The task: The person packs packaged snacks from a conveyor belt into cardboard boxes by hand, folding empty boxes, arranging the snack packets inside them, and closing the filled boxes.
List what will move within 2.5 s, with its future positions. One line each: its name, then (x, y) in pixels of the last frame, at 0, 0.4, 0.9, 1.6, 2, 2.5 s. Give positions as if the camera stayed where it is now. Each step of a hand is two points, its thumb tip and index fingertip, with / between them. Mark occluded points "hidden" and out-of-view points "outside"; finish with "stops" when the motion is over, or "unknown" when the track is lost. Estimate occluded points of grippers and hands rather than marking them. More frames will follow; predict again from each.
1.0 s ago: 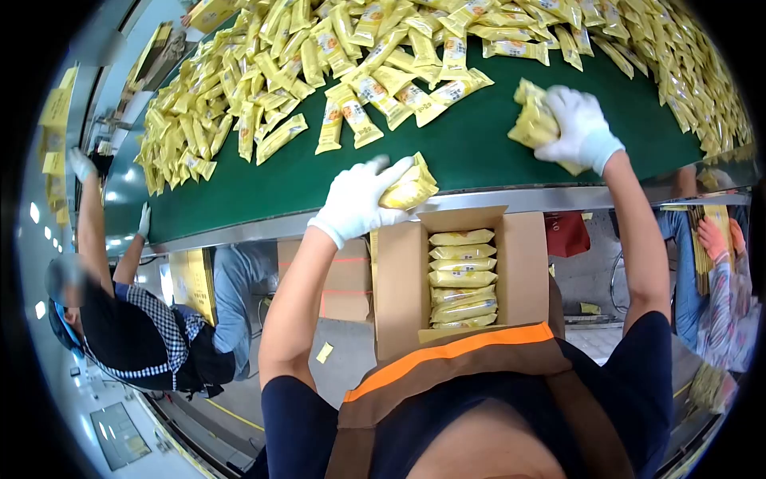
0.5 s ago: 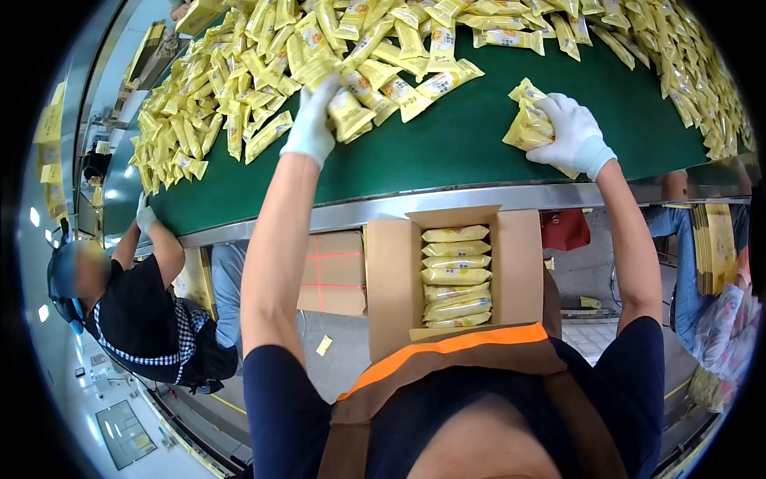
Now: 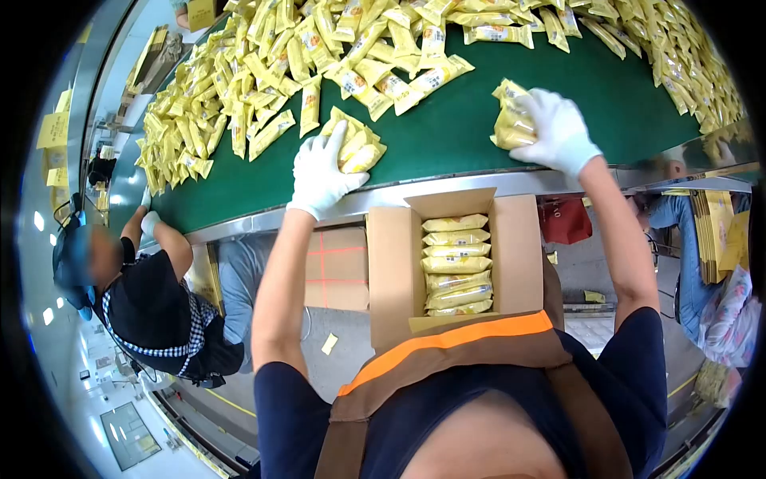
bunch of yellow snack packets: (354, 144) (359, 151) (317, 186) (382, 259) (383, 261) (413, 255)
bunch of yellow snack packets: (516, 119) (515, 120) (552, 143) (545, 173) (549, 178) (463, 260)
left hand: (361, 177)/(342, 119) (362, 186)/(338, 117) (296, 206)/(310, 155) (355, 274)/(382, 229) (353, 270)/(382, 229) (410, 275)/(419, 225)
right hand: (522, 146)/(522, 90) (530, 157)/(515, 92) (577, 140)/(531, 119) (601, 150)/(550, 130) (590, 173)/(525, 143) (458, 305)/(431, 298)

